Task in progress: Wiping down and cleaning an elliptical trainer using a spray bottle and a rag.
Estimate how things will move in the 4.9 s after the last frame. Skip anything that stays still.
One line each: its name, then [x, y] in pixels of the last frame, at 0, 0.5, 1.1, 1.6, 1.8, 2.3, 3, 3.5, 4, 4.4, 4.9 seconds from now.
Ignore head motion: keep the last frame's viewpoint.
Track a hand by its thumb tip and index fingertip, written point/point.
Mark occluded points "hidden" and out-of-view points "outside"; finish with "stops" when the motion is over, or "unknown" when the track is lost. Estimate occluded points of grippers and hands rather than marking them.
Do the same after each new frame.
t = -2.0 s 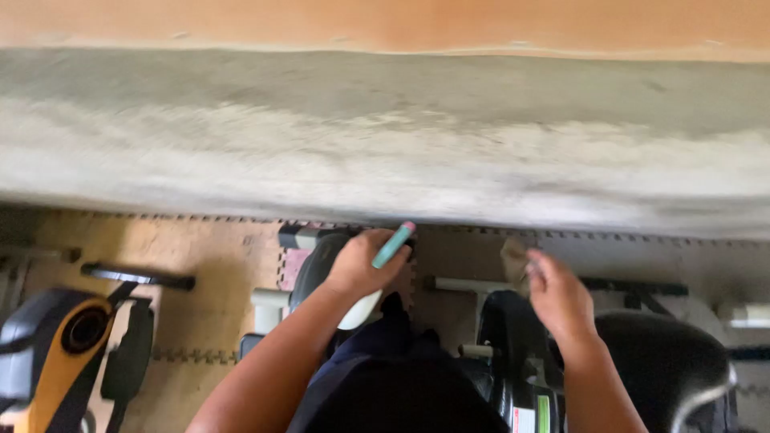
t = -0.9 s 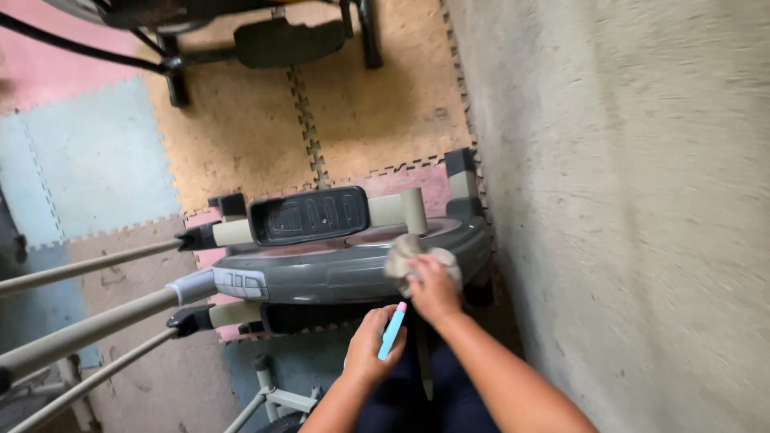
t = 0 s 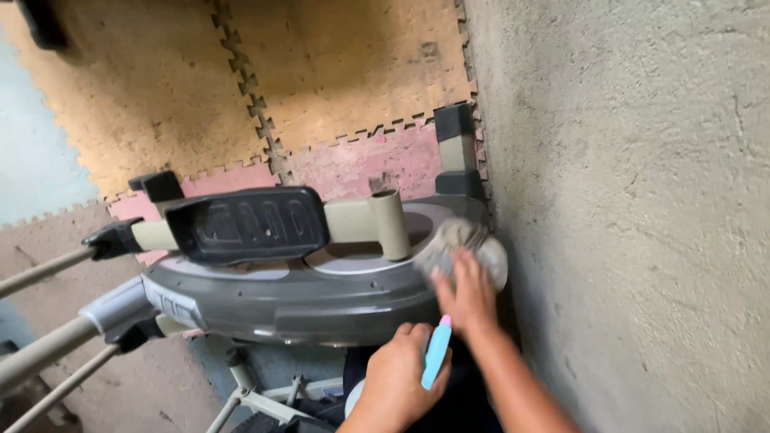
white spray bottle with turquoise trigger and pink nozzle: [393, 379] [380, 304] [378, 300] [393, 312] [401, 318] [399, 325] [366, 369] [344, 387] [377, 370] [361, 401] outside
beige rag: [462, 253] [460, 205] [442, 243] [492, 229] [482, 239] [505, 242] [477, 225] [449, 262] [465, 263] [474, 247] [334, 304]
left hand: [447, 360]/[434, 342] [432, 301]/[422, 280] [424, 297]/[419, 280] [447, 303]/[439, 299] [470, 308]/[454, 307] [469, 316]/[452, 314] [415, 376]/[421, 338] [394, 390]/[403, 353] [431, 371]/[428, 344] [403, 403]/[406, 370] outside/[337, 411]
right hand: [439, 274]/[455, 252] [460, 205]/[466, 198] [448, 247]/[437, 234] [495, 248]/[494, 242] [492, 258]/[487, 241] [509, 260]/[481, 247] [481, 229]/[486, 222] [446, 267]/[457, 255] [463, 268]/[471, 255] [471, 258]/[484, 246] [320, 331]/[315, 316]

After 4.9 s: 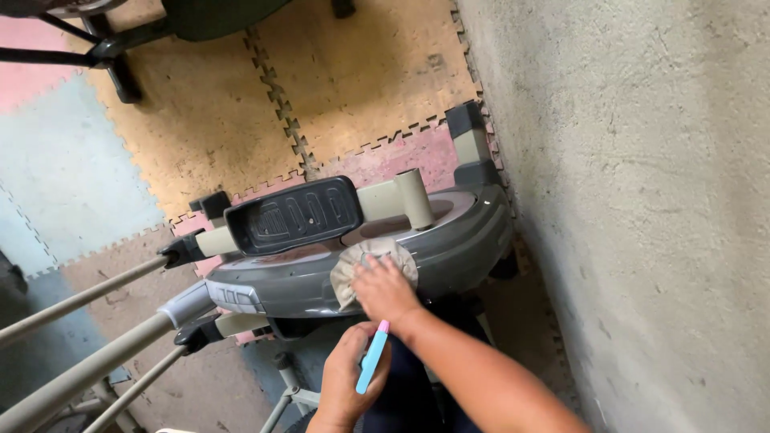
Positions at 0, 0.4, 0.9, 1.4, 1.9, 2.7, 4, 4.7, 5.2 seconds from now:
white spray bottle with turquoise trigger and pink nozzle: [359, 367] [348, 359] [297, 352] [356, 345] [430, 331] [390, 345] [336, 403] [353, 429] [361, 412]
beige rag: [371, 269] [464, 243] [348, 270] [481, 255] [477, 270] [505, 271] [289, 305] [309, 316] [377, 313]
left hand: [386, 347]/[381, 329] [376, 345]/[375, 325] [327, 334]/[323, 317] [388, 338]/[385, 321] [462, 335]/[462, 312] [426, 348]/[426, 326] [332, 378]/[326, 368] [339, 399]/[333, 395] [346, 390]/[336, 382]
right hand: [361, 293]/[355, 281] [460, 254]/[469, 241] [326, 298]/[328, 276] [466, 267]/[482, 257] [480, 281]/[497, 270] [500, 279]/[487, 262] [311, 323]/[283, 315] [334, 330]/[327, 323] [406, 326]/[401, 315]

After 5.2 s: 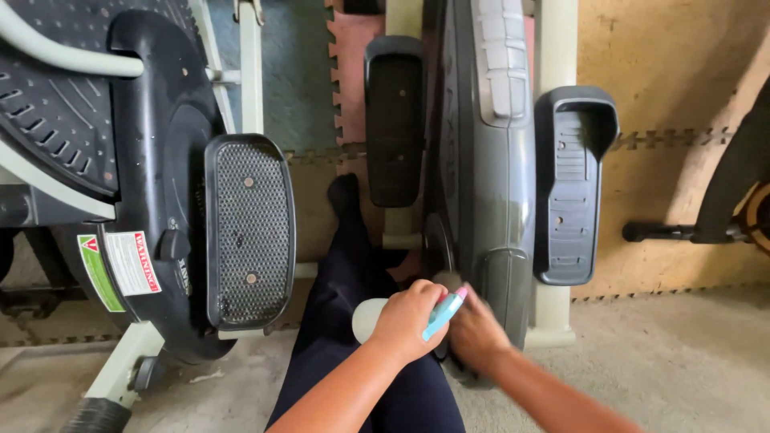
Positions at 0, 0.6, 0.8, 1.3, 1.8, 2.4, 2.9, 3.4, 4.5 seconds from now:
white spray bottle with turquoise trigger and pink nozzle: [397, 319] [382, 270] [386, 264] [394, 240] [413, 244] [437, 225] [480, 271] [494, 278] [552, 370]
beige rag: [450, 289] [448, 220] [443, 172] [488, 195] [496, 136] [534, 93] [540, 305] [548, 204] [556, 339]
left hand: [444, 319]/[444, 296] [422, 258]/[417, 238] [425, 255]/[421, 235] [435, 237]/[430, 211] [461, 237]/[457, 216] [486, 220]/[483, 206] [524, 283]/[526, 265] [521, 284]/[520, 263] [582, 394]/[581, 378]
right hand: [456, 344]/[450, 322] [438, 258]/[437, 245] [442, 197]/[442, 176] [477, 237]/[478, 207] [488, 177]/[489, 146] [536, 106]/[541, 85] [529, 330]/[538, 314] [513, 219]/[537, 198] [540, 366]/[544, 343]

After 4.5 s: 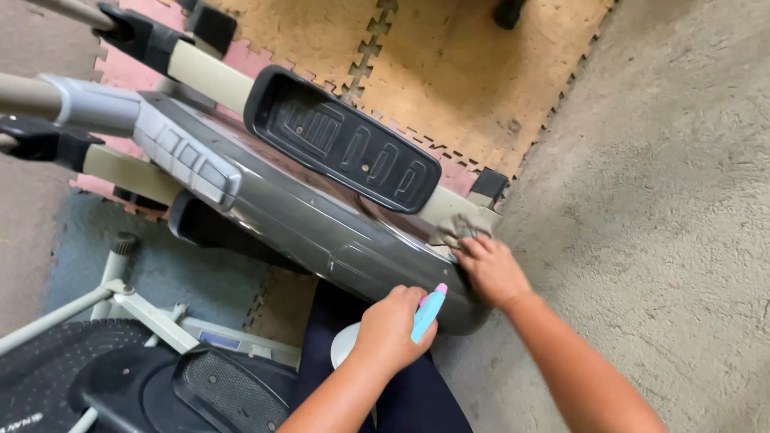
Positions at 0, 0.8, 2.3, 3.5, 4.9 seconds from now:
white spray bottle with turquoise trigger and pink nozzle: [379, 334] [416, 315] [325, 231] [273, 228] [208, 186]
beige rag: [462, 236] [444, 206] [414, 148] [383, 187] [276, 97]
left hand: [430, 316]/[426, 299] [461, 291]/[453, 279] [377, 215]/[371, 201] [302, 212]/[305, 202] [245, 158]/[243, 149]
right hand: [472, 270]/[455, 252] [440, 234]/[434, 222] [413, 180]/[405, 159] [390, 213]/[382, 194] [279, 117]/[263, 99]

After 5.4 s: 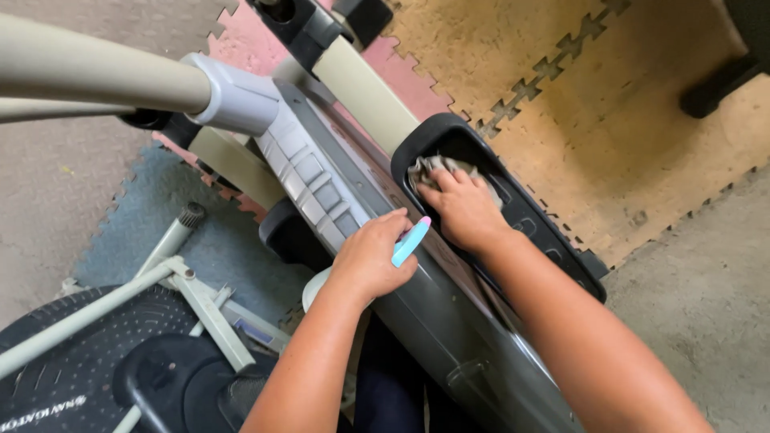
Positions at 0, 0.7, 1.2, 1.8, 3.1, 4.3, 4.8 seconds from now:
white spray bottle with turquoise trigger and pink nozzle: [357, 272] [351, 271] [355, 271] [356, 273] [370, 284] [398, 311] [396, 310]
beige rag: [448, 180] [420, 131] [439, 123] [465, 164] [523, 232] [462, 171] [546, 267]
left hand: [408, 258]/[408, 239] [395, 254]/[401, 238] [399, 255]/[401, 242] [402, 256]/[403, 239] [425, 273]/[426, 260] [460, 299]/[456, 270] [460, 300]/[461, 274]
right hand: [445, 211]/[420, 187] [438, 145]/[416, 132] [445, 149]/[431, 123] [447, 179]/[442, 149] [531, 272]/[532, 244] [480, 198]/[467, 169] [530, 283]/[528, 270]

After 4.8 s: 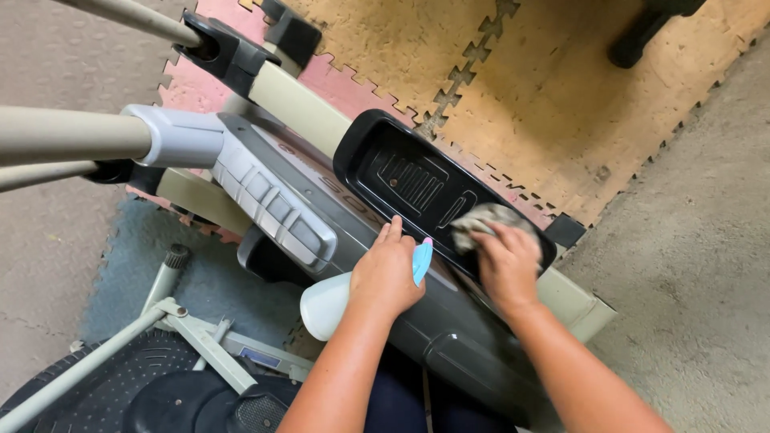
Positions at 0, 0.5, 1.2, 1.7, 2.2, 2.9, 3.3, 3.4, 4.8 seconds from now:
white spray bottle with turquoise trigger and pink nozzle: [355, 295] [354, 293] [355, 294] [355, 294] [354, 295] [327, 359] [336, 414] [354, 423] [330, 345]
beige rag: [491, 229] [503, 221] [487, 213] [438, 159] [466, 179] [351, 209] [376, 274] [330, 238] [252, 258]
left hand: [412, 274]/[410, 250] [411, 273]/[408, 253] [412, 270]/[407, 251] [414, 270]/[408, 251] [416, 270]/[407, 247] [366, 351]/[367, 322] [365, 401]/[361, 358] [375, 410]/[369, 367] [326, 326]/[315, 320]
right hand: [481, 247]/[475, 235] [504, 246]/[501, 227] [494, 238]/[484, 218] [441, 187]/[437, 161] [468, 171]/[473, 159] [367, 233]/[356, 223] [382, 313]/[374, 275] [331, 271]/[325, 232] [273, 271]/[253, 263]

